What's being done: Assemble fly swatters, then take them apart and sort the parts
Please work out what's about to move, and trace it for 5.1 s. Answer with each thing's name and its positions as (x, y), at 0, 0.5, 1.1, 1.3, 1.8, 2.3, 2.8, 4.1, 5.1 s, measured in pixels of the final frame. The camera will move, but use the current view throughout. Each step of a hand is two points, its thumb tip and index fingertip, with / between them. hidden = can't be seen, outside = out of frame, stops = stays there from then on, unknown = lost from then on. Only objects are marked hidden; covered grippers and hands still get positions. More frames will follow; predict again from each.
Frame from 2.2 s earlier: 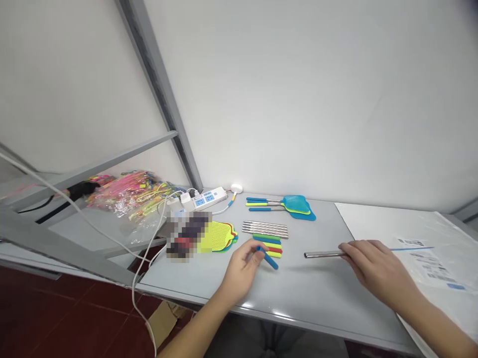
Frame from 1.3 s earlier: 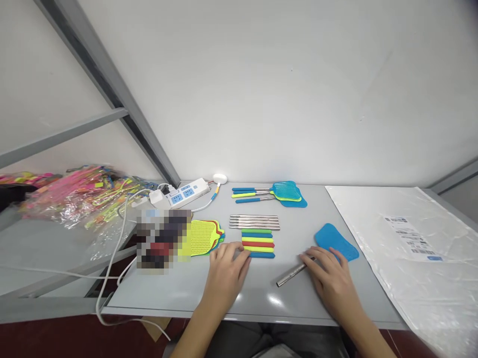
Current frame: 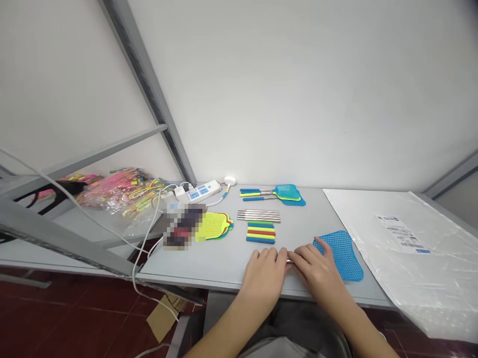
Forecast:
metal rod: (289, 261) (276, 298) (242, 297) (257, 283) (228, 274) (200, 266) (179, 273) (199, 253) (260, 207)
blue swatter head: (341, 255) (345, 306) (336, 336) (366, 316) (256, 311) (216, 288) (215, 232) (211, 225) (211, 225)
left hand: (288, 265)/(285, 256) (275, 307)/(273, 305) (266, 312)/(278, 312) (249, 297)/(256, 296) (240, 314)/(250, 295) (209, 277)/(220, 272) (173, 247)/(176, 245) (163, 241)/(178, 244) (272, 231)/(280, 225)
right hand: (294, 259)/(286, 256) (344, 302)/(337, 275) (332, 342)/(318, 331) (382, 333)/(360, 325) (272, 321)/(243, 300) (240, 311)/(206, 262) (217, 249)/(219, 214) (211, 261)/(210, 241) (269, 203)/(265, 206)

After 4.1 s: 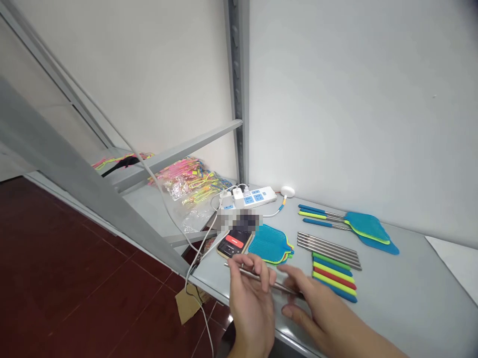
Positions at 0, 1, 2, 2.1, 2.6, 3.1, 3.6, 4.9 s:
metal rod: (265, 281) (329, 233) (325, 234) stops
blue handle grip: (317, 223) (317, 223) (317, 223) (317, 223) (348, 227) (418, 353) outside hidden
blue swatter head: (382, 246) (382, 246) (382, 246) (382, 246) (444, 260) outside outside outside
left hand: (234, 258)/(250, 267) (367, 285)/(385, 283) (353, 272)/(357, 271) (354, 272)/(358, 272) (348, 260)/(356, 249) outside/(397, 345) outside (413, 329)/(389, 311)
right hand: (285, 304)/(277, 268) (349, 234)/(337, 234) (327, 222)/(326, 223) (329, 223)/(327, 224) (370, 236)/(359, 230) outside outside outside

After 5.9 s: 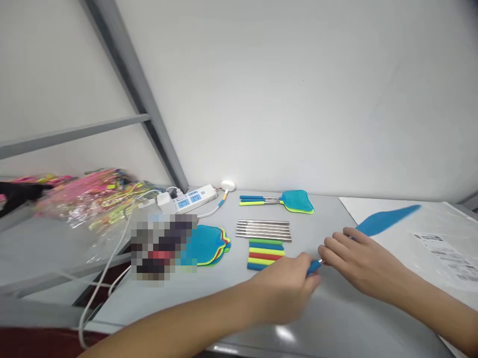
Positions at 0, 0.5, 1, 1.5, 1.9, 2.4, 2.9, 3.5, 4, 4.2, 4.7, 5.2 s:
blue handle grip: (313, 266) (305, 262) (309, 265) (283, 312) (283, 280) (272, 281) (276, 283) (275, 278) (272, 278) (272, 279) (273, 283) (271, 279)
metal rod: hidden hidden hidden (335, 275) (331, 248) (320, 218) (311, 225) (311, 222) (311, 223) (311, 224) (315, 224) (310, 228)
blue swatter head: (385, 220) (381, 253) (410, 255) (460, 228) (417, 223) (364, 213) (361, 221) (365, 222) (361, 219) (358, 215) (364, 214) (375, 211)
left hand: (316, 279)/(311, 283) (303, 266)/(295, 264) (309, 271)/(295, 275) (291, 299)/(269, 322) (284, 273)/(284, 267) (264, 285)/(265, 284) (271, 295)/(275, 284) (272, 299)/(275, 290) (272, 299)/(273, 291) (272, 301)/(274, 293) (275, 306)/(276, 298) (274, 305)/(275, 295)
right hand: (335, 257)/(331, 262) (314, 259)/(324, 280) (331, 265)/(334, 275) (373, 261)/(360, 259) (358, 240)/(342, 240) (330, 217)/(323, 213) (322, 225)/(316, 222) (324, 223)/(319, 221) (323, 222)/(319, 219) (323, 223)/(318, 220) (326, 223)/(317, 218) (332, 223)/(317, 220)

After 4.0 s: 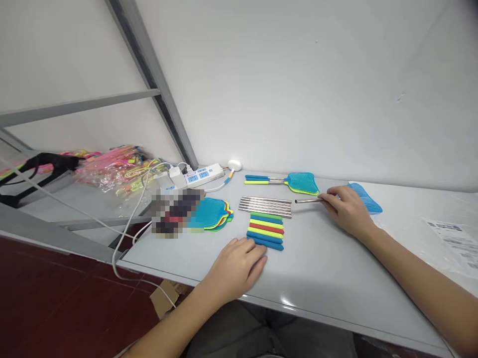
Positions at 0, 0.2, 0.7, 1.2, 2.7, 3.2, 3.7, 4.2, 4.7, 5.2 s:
metal rod: (311, 201) (312, 201) (315, 202) (310, 205) (284, 295) (278, 298) (277, 312) (262, 310) (218, 294) (174, 279)
blue swatter head: (364, 199) (361, 194) (368, 194) (380, 190) outside (431, 348) outside outside outside (189, 267)
left hand: (264, 259)/(266, 255) (264, 261)/(267, 257) (266, 265)/(268, 261) (265, 264)/(268, 258) (277, 327)/(282, 305) (249, 316)/(251, 312) (269, 351)/(273, 333) (240, 340)/(245, 351) outside (170, 276)/(182, 284)
right hand: (324, 200)/(320, 198) (324, 201)/(319, 198) (326, 202)/(317, 196) (332, 202)/(317, 198) (311, 317)/(310, 326) (440, 338)/(439, 284) outside/(356, 297) outside outside/(333, 330) (177, 312)/(185, 202)

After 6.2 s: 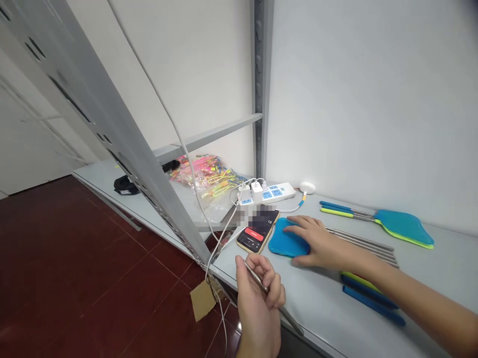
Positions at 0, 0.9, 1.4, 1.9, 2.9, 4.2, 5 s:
metal rod: (271, 296) (375, 233) (359, 226) (375, 234) stops
yellow-green handle grip: (337, 212) (337, 212) (337, 212) (337, 212) (399, 228) (387, 328) (371, 315)
yellow-green swatter head with metal rod: (405, 238) hidden hidden hidden hidden outside outside
left hand: (240, 254)/(266, 271) (294, 176)/(296, 181) (401, 259)/(396, 264) (391, 261)/(364, 230) (407, 231)/(391, 225) (385, 327)/(382, 324) outside/(390, 350)
right hand: (294, 263)/(284, 231) (396, 237)/(380, 237) (377, 229)/(367, 234) (370, 220)/(360, 222) (421, 239)/(435, 252) outside outside/(454, 291)

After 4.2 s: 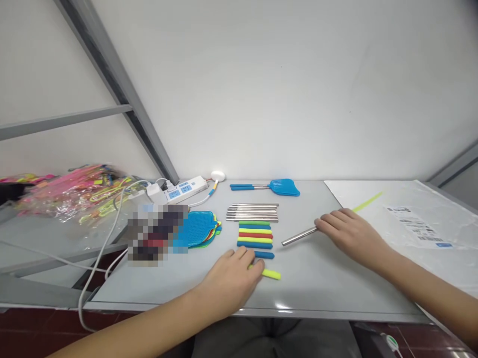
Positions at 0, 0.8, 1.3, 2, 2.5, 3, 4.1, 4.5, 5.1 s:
yellow-green handle grip: (267, 272) (258, 269) (264, 259) (273, 259) (262, 258) (262, 258) (262, 258) (262, 258) hidden
yellow-green swatter head with metal rod: (367, 203) (334, 195) (335, 195) (330, 193) (323, 187) (369, 222) outside (291, 340) (282, 291)
left hand: (258, 275)/(260, 272) (267, 298)/(262, 289) (257, 259)/(259, 258) (283, 272)/(283, 241) (285, 280)/(283, 229) (274, 265)/(268, 230) (259, 282)/(244, 245) (257, 280)/(244, 243) (259, 279)/(273, 256)
right hand: (329, 225)/(317, 228) (309, 223)/(300, 225) (308, 219)/(302, 221) (307, 217)/(300, 218) (309, 215)/(302, 214) (312, 233)/(296, 223) (277, 270)/(279, 256) unknown

